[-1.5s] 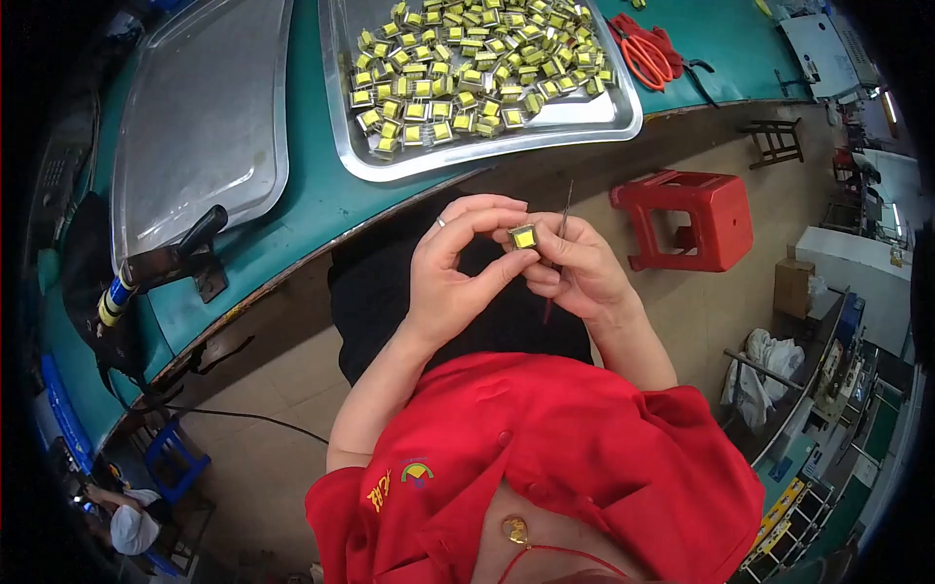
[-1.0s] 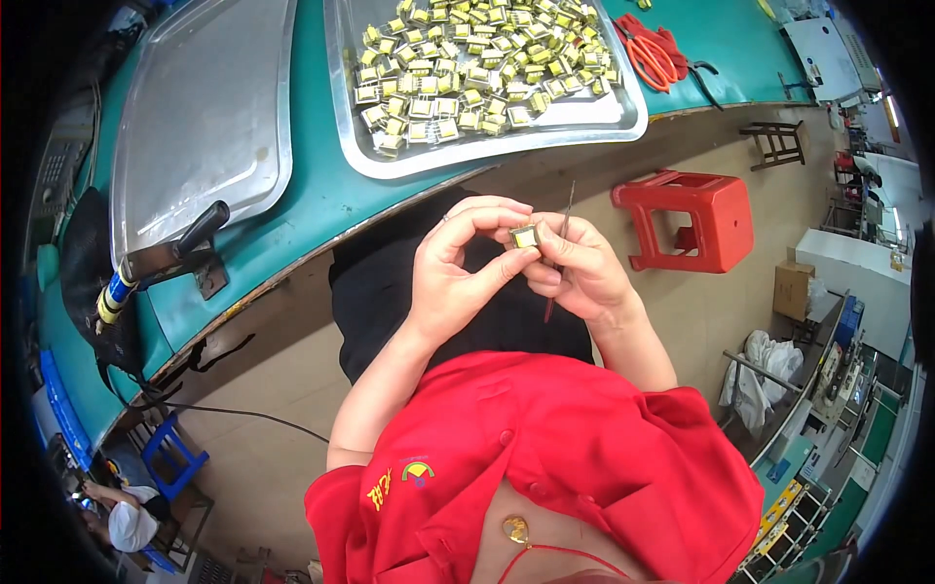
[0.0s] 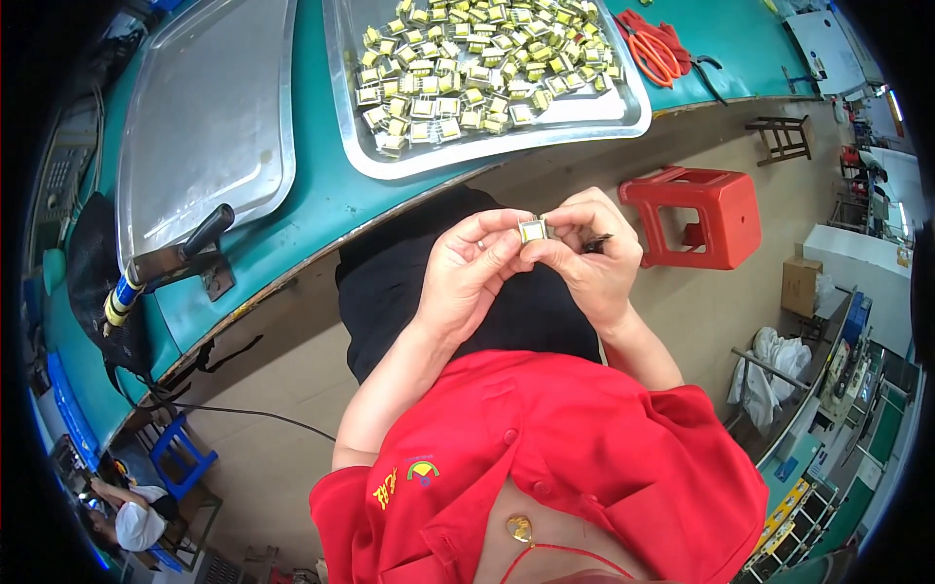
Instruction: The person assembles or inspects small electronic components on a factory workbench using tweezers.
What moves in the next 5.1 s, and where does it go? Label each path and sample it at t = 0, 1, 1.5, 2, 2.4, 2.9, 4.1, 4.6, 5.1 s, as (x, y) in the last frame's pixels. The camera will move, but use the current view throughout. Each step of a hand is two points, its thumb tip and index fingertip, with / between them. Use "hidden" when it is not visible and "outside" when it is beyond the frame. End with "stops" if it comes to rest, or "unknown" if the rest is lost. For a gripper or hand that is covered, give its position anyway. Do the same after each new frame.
metal tweezers: (596, 241) (601, 225) (559, 203) (566, 216) (572, 228) (569, 230) (571, 213) (572, 206) (595, 170)
small yellow transformer: (533, 231) (544, 216) (504, 203) (500, 216) (506, 232) (505, 234) (314, 132) (224, 80) (224, 80)
left hand: (507, 233)/(525, 218) (527, 221)/(531, 207) (491, 211)/(492, 189) (489, 224)/(494, 200) (493, 246)/(499, 212) (493, 245)/(497, 215) (323, 156)/(285, 123) (317, 179)/(292, 130) (330, 138)/(337, 77)
right hand: (528, 244)/(550, 220) (546, 228)/(546, 199) (514, 217)/(503, 187) (512, 222)/(513, 205) (517, 243)/(519, 220) (517, 246)/(518, 225) (540, 219)/(517, 230) (530, 216)/(519, 218) (544, 178)/(546, 186)

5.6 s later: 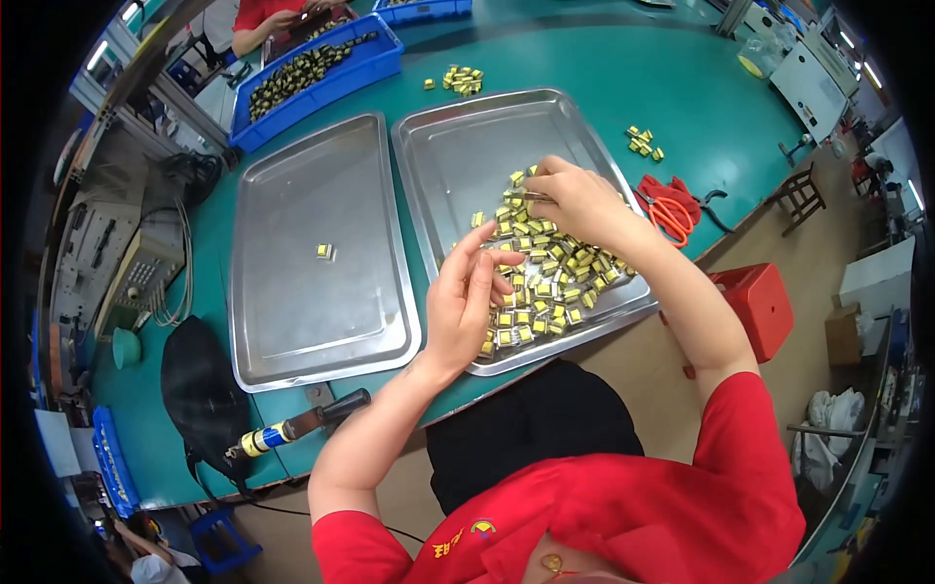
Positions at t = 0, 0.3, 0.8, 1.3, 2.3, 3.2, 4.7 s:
metal tweezers: (544, 196) (573, 205) (610, 306) (608, 308) (610, 306) (629, 239) (556, 198)
small yellow transformer: hidden (537, 227) (553, 297) (553, 297) (545, 295) (580, 246) hidden
left hand: (489, 255)/(493, 222) (518, 287)/(506, 238) (542, 306)/(546, 273) (545, 313)/(548, 276) (534, 298)/(546, 264) unknown
right hand: (540, 205)/(535, 186) (540, 237)/(544, 217) (564, 311)/(558, 276) (565, 307)/(564, 275) (557, 311)/(559, 279) (585, 255)/(585, 225) (513, 222)/(513, 210)

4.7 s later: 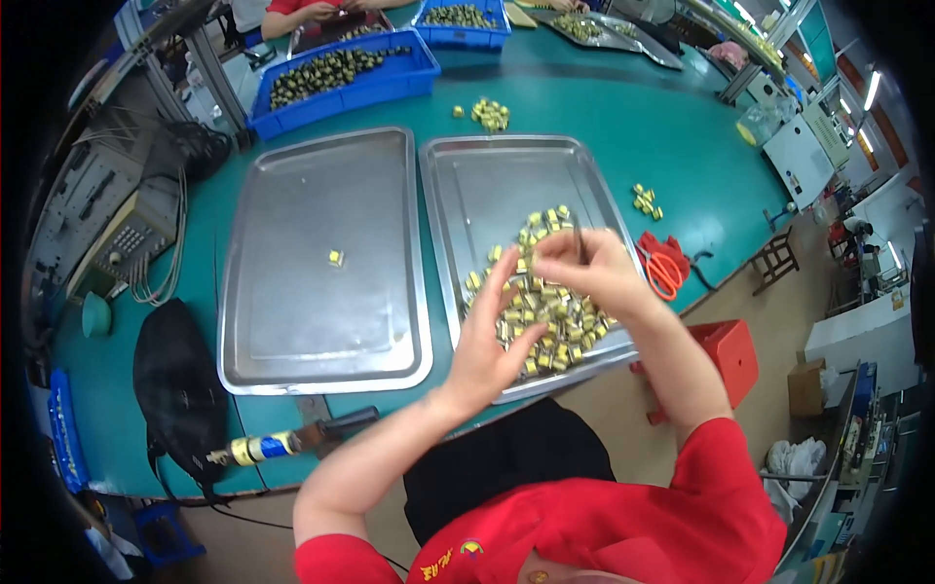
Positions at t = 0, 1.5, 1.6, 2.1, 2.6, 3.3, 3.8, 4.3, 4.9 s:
metal tweezers: (579, 245) (607, 296) (619, 302) (619, 344) (595, 334) (580, 338) stops
small yellow transformer: hidden (560, 308) (563, 318) (565, 333) (559, 329) (561, 332) (562, 333) hidden hidden
left hand: (537, 323)/(513, 254) (535, 314)/(535, 271) (545, 325)/(551, 286) (551, 346)/(556, 312) stops
right hand: (537, 262)/(535, 250) (576, 316)/(575, 301) (580, 324)/(573, 305) (575, 348)/(572, 317) (583, 338)/(594, 321) (567, 349)/(598, 349) (565, 348)/(598, 349) unknown

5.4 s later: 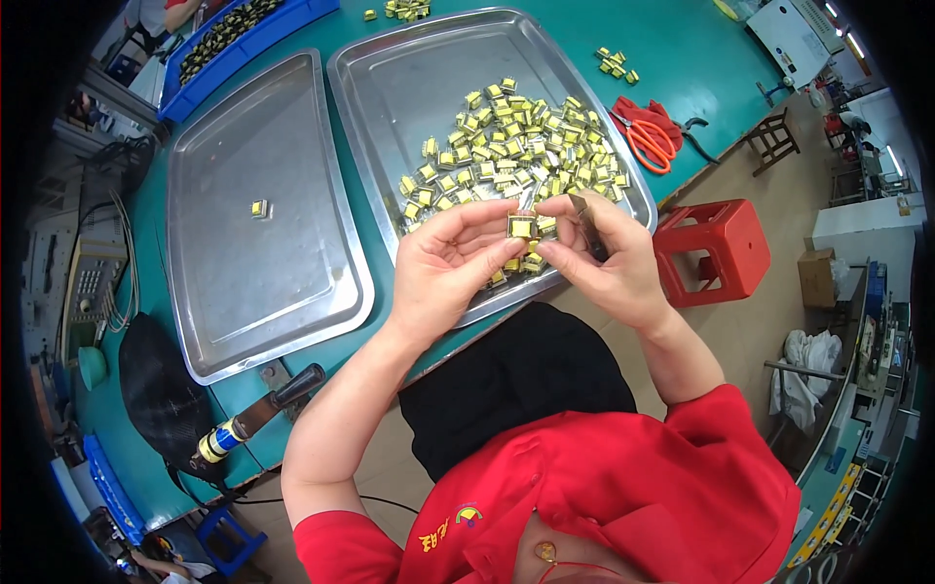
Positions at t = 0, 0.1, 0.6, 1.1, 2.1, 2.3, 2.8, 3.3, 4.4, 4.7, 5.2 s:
metal tweezers: (589, 228) (585, 227) (585, 227) (577, 225) (548, 229) (539, 230) (536, 233) (537, 233) (540, 232) (544, 232) (578, 181)
small yellow transformer: (522, 228) (522, 227) (519, 223) (510, 222) (505, 219) (508, 220) (510, 226) (512, 227) (513, 227) (513, 227) (439, 185)
left hand: (512, 245)/(511, 201) (512, 246)/(511, 202) (510, 243)/(513, 200) (494, 220)/(516, 192) (506, 234)/(510, 194) (507, 236)/(514, 196) (502, 240)/(515, 203) (503, 242)/(516, 205) unknown
right hand: (546, 245)/(548, 218) (540, 248)/(538, 214) (536, 239)/(537, 207) (531, 241)/(529, 199) (532, 239)/(563, 224) (518, 242)/(563, 232) (521, 243)/(561, 234) (524, 242)/(561, 235) (521, 243)/(564, 235) (529, 240)/(570, 233) (568, 196)/(571, 174)

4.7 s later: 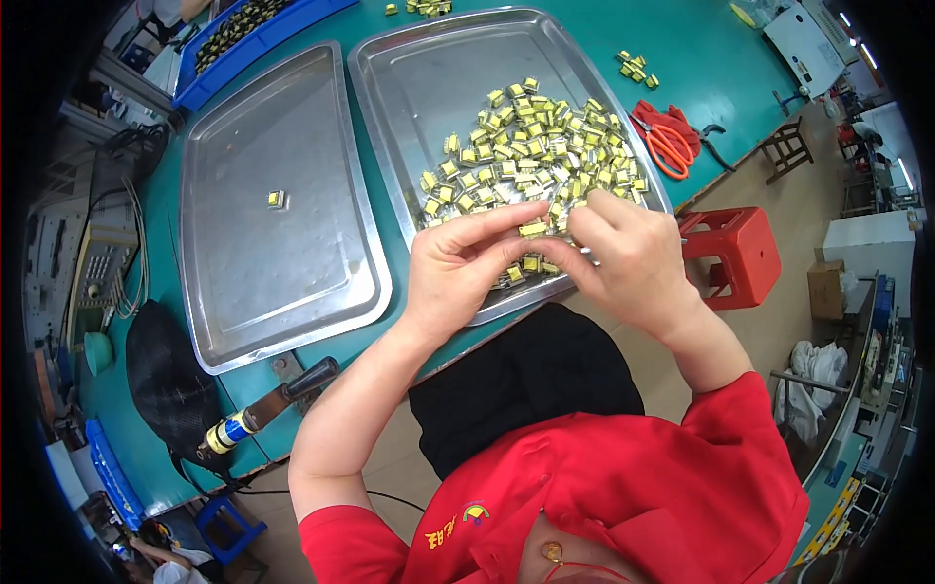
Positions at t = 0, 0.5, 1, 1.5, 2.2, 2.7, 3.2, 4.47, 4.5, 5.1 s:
metal tweezers: (564, 234) (598, 184) (592, 190) (610, 209) (602, 225) (597, 222) (562, 221) (551, 231) (552, 231) (591, 199)
small yellow transformer: (533, 228) (461, 182) (481, 242) (476, 241) hidden hidden (467, 244) (474, 249) (474, 249) (458, 245)
small yellow transformer: hidden hidden (549, 224) (536, 219) (536, 224) (534, 220) (514, 222) (525, 235) (525, 235) hidden
left hand: (525, 243)/(538, 207) (469, 195)/(467, 154) (530, 243)/(526, 188) (527, 237)/(527, 200) (517, 226)/(537, 202) (518, 224)/(538, 196) (530, 237)/(515, 203) (536, 251)/(516, 222) (537, 251)/(517, 222) (462, 197)/(483, 186)
right hand: (549, 241)/(590, 236) (588, 199)/(591, 177) (555, 213)/(558, 211) (551, 242)/(553, 198) (546, 237)/(543, 198) (542, 234)/(545, 193) (552, 226)/(571, 217) (550, 237)/(583, 237) (553, 238)/(584, 237) (588, 216)/(588, 189)

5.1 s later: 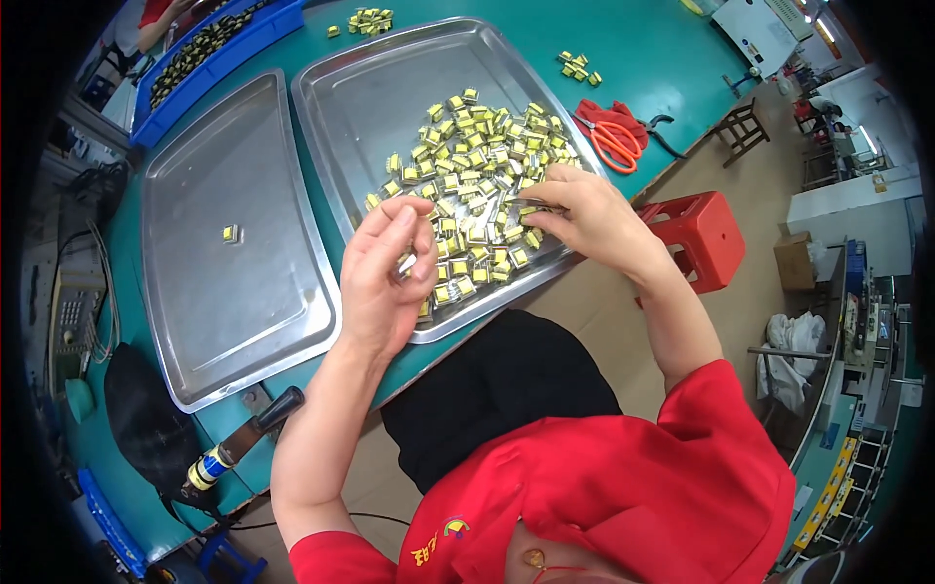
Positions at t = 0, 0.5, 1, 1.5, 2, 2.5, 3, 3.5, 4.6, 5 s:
metal tweezers: (538, 203) (546, 217) (511, 232) (497, 242) (501, 244) (502, 243) (502, 244) (504, 244) (709, 227) (660, 191)
small yellow transformer: (405, 264) (429, 267) (406, 265) (409, 266) (413, 268) (415, 270) (415, 270) (419, 273) (401, 272) (412, 270)
small yellow transformer: (527, 215) (484, 236) (457, 229) (461, 234) (466, 239) (471, 237) (472, 237) (474, 242) (443, 244) (456, 242)
left hand: (404, 216)/(424, 203) (483, 262)/(481, 218) (466, 246)/(451, 223) (466, 250)/(448, 229) (470, 252)/(454, 231) (472, 252)/(458, 230) (469, 250)/(460, 227) (471, 254)/(466, 228) (447, 256)/(437, 233) (465, 252)/(452, 228)
right hand: (536, 221)/(534, 193) (498, 246)/(493, 217) (524, 237)/(516, 217) (512, 248)/(508, 231) (517, 251)/(511, 233) (522, 250)/(513, 232) (518, 251)/(511, 233) (527, 248)/(519, 235) (664, 192)/(638, 154) (656, 198)/(654, 193)

